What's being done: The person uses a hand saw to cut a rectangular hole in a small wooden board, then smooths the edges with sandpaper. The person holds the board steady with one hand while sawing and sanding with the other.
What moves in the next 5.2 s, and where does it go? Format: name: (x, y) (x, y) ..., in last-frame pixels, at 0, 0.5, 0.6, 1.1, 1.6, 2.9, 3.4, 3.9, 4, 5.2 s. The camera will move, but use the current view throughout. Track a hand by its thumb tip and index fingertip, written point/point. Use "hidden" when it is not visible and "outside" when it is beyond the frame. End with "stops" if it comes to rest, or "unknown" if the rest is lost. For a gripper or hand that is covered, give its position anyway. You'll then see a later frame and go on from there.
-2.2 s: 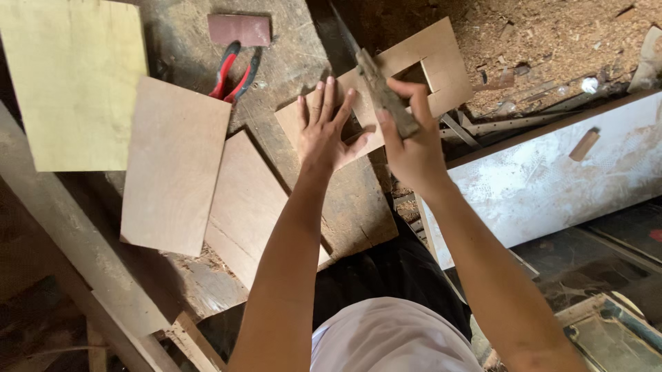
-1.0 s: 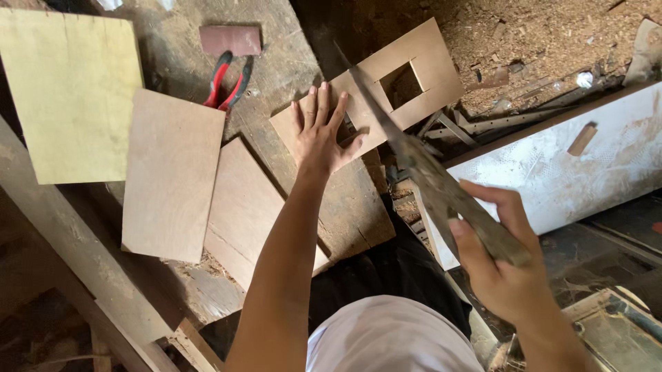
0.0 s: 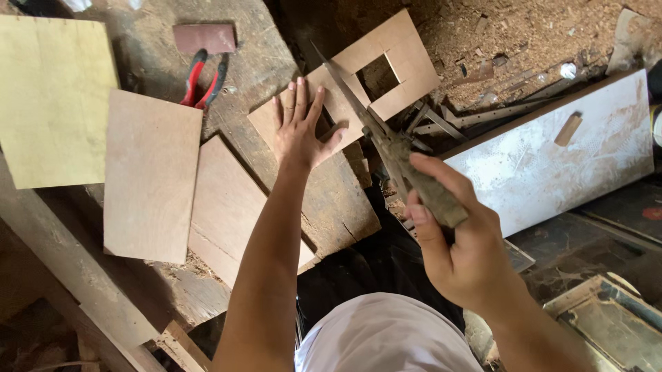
hand saw with wooden handle: (388, 145) (391, 143) (389, 144) (359, 115) (397, 163) (358, 105) (330, 64) (412, 176) (403, 162) (367, 123)
right hand: (413, 210)/(414, 168) (419, 203)/(420, 165) (406, 219)/(410, 179) (372, 156)/(368, 133) (432, 240)/(435, 210) (376, 149)/(374, 117) (345, 106)/(336, 82) (452, 248)/(454, 223) (438, 223)/(437, 200) (380, 167)/(376, 139)

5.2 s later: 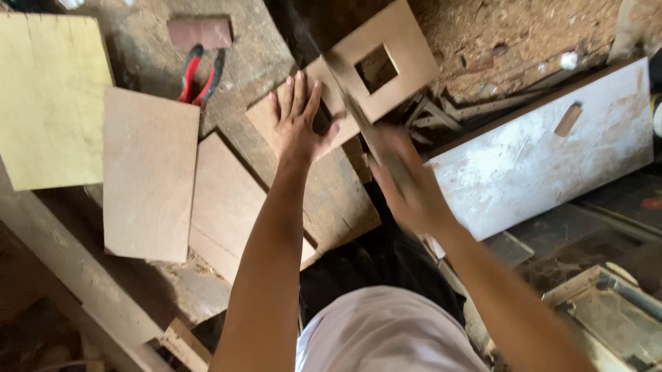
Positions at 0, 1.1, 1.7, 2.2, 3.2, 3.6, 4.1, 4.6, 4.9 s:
hand saw with wooden handle: (364, 124) (403, 157) (394, 146) (330, 66) (368, 118) (325, 65) (352, 104) (357, 88) (351, 80)
left hand: (342, 123)/(318, 82) (345, 116)/(322, 77) (344, 118)/(323, 79) (343, 121)/(322, 79) (342, 127)/(317, 87) (348, 139)/(324, 92) (345, 123)/(315, 81) (343, 117)/(320, 76) (342, 115)/(321, 77)
right hand: (377, 169)/(373, 140) (446, 232)/(448, 211) (428, 213)/(426, 182) (336, 97)/(335, 69) (395, 177)/(395, 140) (336, 103)/(335, 74) (382, 162)/(382, 133) (382, 144)/(382, 117) (377, 135)/(375, 105)

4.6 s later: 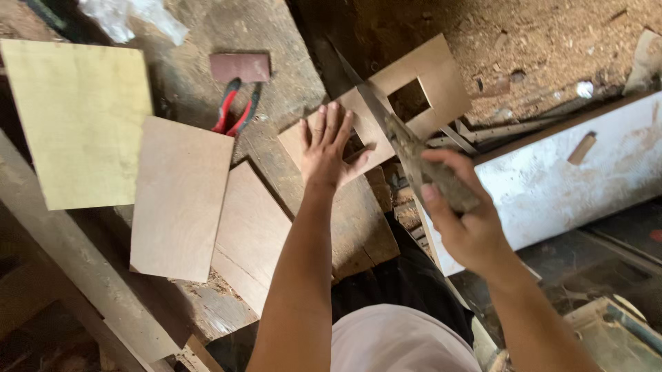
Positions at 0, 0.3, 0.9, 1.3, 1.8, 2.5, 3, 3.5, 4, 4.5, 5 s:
hand saw with wooden handle: (399, 138) (396, 133) (428, 183) (378, 98) (419, 166) (419, 156) (401, 136) (406, 134) (409, 126) (410, 132) (414, 137)
plywood board with two rectangular holes: (374, 114) (377, 111) (381, 116) (378, 117) (380, 116) (381, 110) (381, 116) (385, 113) stops
left hand: (373, 150)/(351, 109) (371, 147)/(352, 109) (372, 151)/(358, 111) (371, 149)/(351, 109) (372, 148)/(357, 108) (373, 146)/(353, 107) (372, 147)/(358, 109) (374, 148)/(359, 108) (374, 146)/(358, 107) (368, 147)/(352, 137) (368, 162)/(354, 151)
right hand: (422, 194)/(422, 166) (419, 186)/(417, 156) (453, 247)/(447, 223) (395, 137)/(392, 114) (446, 229)/(448, 200) (444, 218)/(442, 188) (418, 184)/(415, 157) (432, 187)/(430, 160) (427, 187)/(428, 157) (423, 192)/(418, 160) (431, 191)/(426, 160)

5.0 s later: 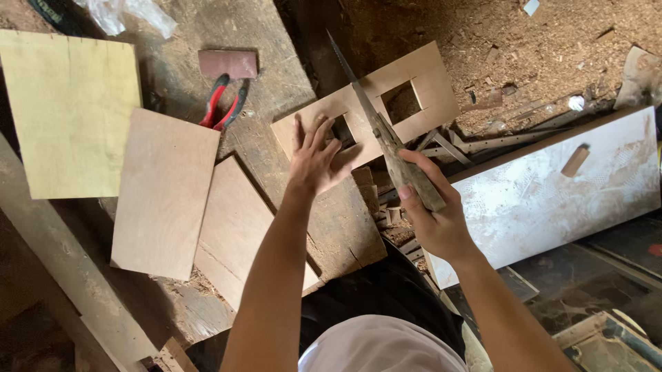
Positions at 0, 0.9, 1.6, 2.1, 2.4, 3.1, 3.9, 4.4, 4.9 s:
hand saw with wooden handle: (385, 134) (371, 137) (372, 132) (371, 130) (372, 129) (368, 119) (360, 118) (394, 181) (364, 131)
plywood board with two rectangular holes: (366, 114) (353, 119) (353, 116) (355, 114) stops
left hand: (349, 164)/(336, 153) (334, 163)/(319, 136) (352, 168)/(321, 109) (352, 170)/(324, 109) (352, 172)/(324, 109) (352, 166)/(336, 113) (354, 161)/(338, 110) stops
right hand: (400, 187)/(397, 157) (393, 197)/(390, 166) (394, 184)/(393, 153) (394, 184)/(393, 155) (395, 182)/(393, 153) (386, 170)/(380, 144) (373, 156)/(369, 130) (414, 245)/(416, 213) (377, 178)/(377, 146)

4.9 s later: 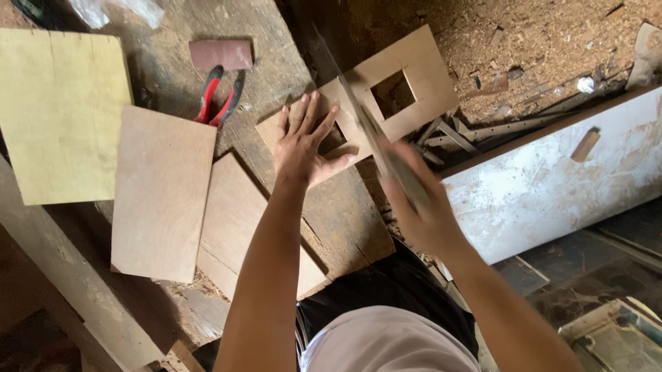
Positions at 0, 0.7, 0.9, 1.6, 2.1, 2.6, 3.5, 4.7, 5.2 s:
hand saw with wooden handle: (370, 130) (369, 119) (406, 186) (400, 178) (363, 97) (388, 152) (369, 103) (413, 186) (362, 90)
left hand: (360, 160)/(339, 106) (360, 155)/(340, 104) (360, 157)/(341, 106) (361, 156)/(341, 103) (362, 157)/(343, 103) (358, 156)/(340, 103) (360, 158)/(341, 103) (358, 144)/(338, 98) (358, 151)/(337, 99)
right hand: (386, 180)/(384, 146) (392, 172)/(389, 141) (425, 252)/(423, 218) (419, 240)/(417, 211) (371, 137)/(366, 109) (407, 209)/(405, 183) (387, 148)/(385, 125) (445, 262)/(443, 226) (382, 134)/(376, 107)

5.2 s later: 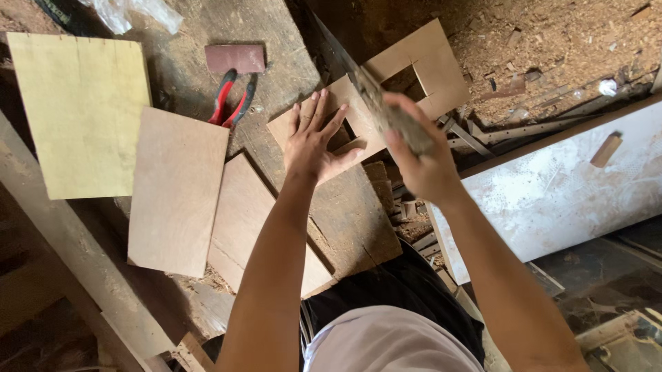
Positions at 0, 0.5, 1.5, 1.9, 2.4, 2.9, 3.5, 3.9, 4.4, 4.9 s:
hand saw with wooden handle: (370, 95) (409, 162) (370, 89) (424, 202) (416, 152) (400, 155) (373, 105) (405, 159) (406, 153) (378, 100)
left hand: (366, 156)/(346, 104) (365, 153)/(347, 103) (367, 153)/(348, 100) (369, 150)/(350, 101) (365, 144)/(343, 99) (364, 141)/(346, 99) (366, 143)/(348, 99) (366, 140)/(347, 97) (368, 139)/(347, 99) (367, 152)/(353, 104)
right hand: (389, 139)/(384, 112) (431, 213)/(430, 183) (380, 127)/(377, 100) (449, 270)/(453, 235) (446, 210)/(446, 178) (426, 219)/(422, 181) (393, 158)/(389, 130) (434, 224)/(432, 190) (429, 216)/(428, 175) (391, 141)/(388, 113)

